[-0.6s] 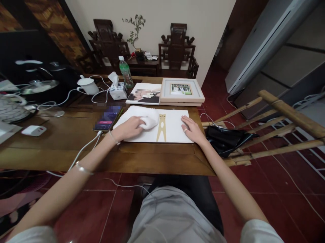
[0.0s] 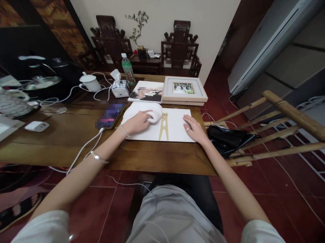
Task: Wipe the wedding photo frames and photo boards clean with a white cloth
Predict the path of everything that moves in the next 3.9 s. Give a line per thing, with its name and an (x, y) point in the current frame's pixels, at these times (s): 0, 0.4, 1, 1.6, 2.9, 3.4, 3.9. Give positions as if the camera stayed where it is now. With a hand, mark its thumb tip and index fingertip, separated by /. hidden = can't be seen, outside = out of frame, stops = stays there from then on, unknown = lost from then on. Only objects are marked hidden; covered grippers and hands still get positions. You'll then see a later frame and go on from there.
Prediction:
white fluffy cloth: (144, 112) (140, 127) (144, 107) (144, 130) (161, 110) (161, 129) (161, 112)
left hand: (147, 122)/(152, 123) (143, 141)/(150, 143) (147, 115)/(148, 118) (145, 145)/(153, 148) (169, 119)/(175, 119) (169, 144)/(173, 144) (171, 124)/(174, 123)

